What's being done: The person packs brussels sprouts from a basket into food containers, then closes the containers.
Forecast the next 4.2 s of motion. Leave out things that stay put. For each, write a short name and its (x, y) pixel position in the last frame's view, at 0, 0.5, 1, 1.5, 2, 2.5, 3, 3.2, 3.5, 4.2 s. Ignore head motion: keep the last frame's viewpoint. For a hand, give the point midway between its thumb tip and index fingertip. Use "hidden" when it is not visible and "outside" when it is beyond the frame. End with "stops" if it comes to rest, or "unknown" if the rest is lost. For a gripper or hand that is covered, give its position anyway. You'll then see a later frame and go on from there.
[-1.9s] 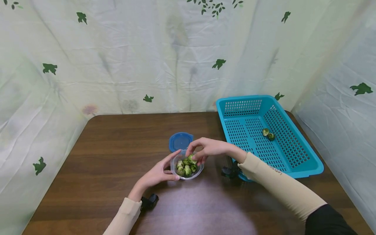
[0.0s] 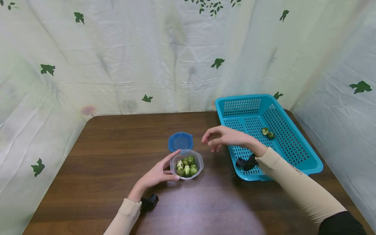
right hand: (200, 143) (215, 134) (228, 128) (240, 124) (248, 123) (253, 123) (257, 125) (257, 125) (256, 127) (255, 130)

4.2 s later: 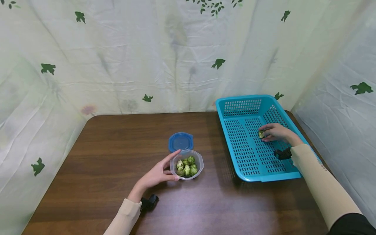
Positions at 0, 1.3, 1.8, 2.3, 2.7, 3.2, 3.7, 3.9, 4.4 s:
pale green brussels sprout: (261, 134) (255, 132) (251, 130) (248, 130) (241, 130) (232, 132) (219, 136) (212, 140) (199, 150)
right hand: (256, 131) (249, 128) (246, 127) (242, 126) (235, 126) (225, 128) (212, 133) (205, 136) (192, 147)

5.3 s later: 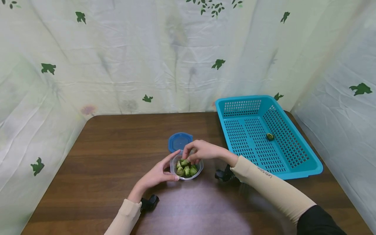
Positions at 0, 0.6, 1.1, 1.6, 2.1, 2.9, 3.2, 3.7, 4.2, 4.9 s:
dark green brussels sprout: (270, 136) (270, 136) (270, 136) (270, 136) (270, 136) (270, 136) (270, 136) (270, 136) (269, 137) (263, 139)
right hand: (181, 159) (189, 151) (198, 142) (214, 135) (232, 130) (251, 127) (255, 127) (260, 129) (260, 131) (254, 134)

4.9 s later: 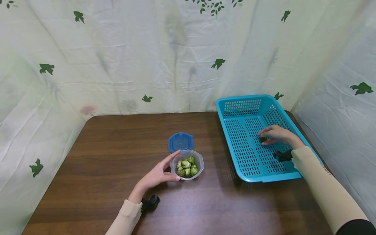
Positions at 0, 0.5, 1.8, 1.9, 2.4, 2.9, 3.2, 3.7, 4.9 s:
dark green brussels sprout: (263, 139) (262, 139) (251, 134) (249, 134) (238, 136) (223, 141) (213, 148) (200, 158) (194, 167)
right hand: (254, 134) (254, 135) (243, 131) (241, 131) (230, 133) (215, 139) (205, 146) (192, 156) (182, 163)

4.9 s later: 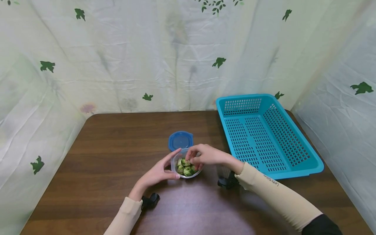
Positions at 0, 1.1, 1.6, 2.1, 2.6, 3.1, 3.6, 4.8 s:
blue container lid: (181, 140) (181, 140) (181, 140) (181, 141) (181, 136) (182, 133) (185, 138) (187, 159)
left hand: (176, 162) (165, 134) (165, 133) (167, 134) (166, 132) (168, 131) (169, 136) (172, 157)
right hand: (183, 161) (187, 131) (184, 132) (183, 133) (184, 129) (187, 127) (190, 132) (192, 153)

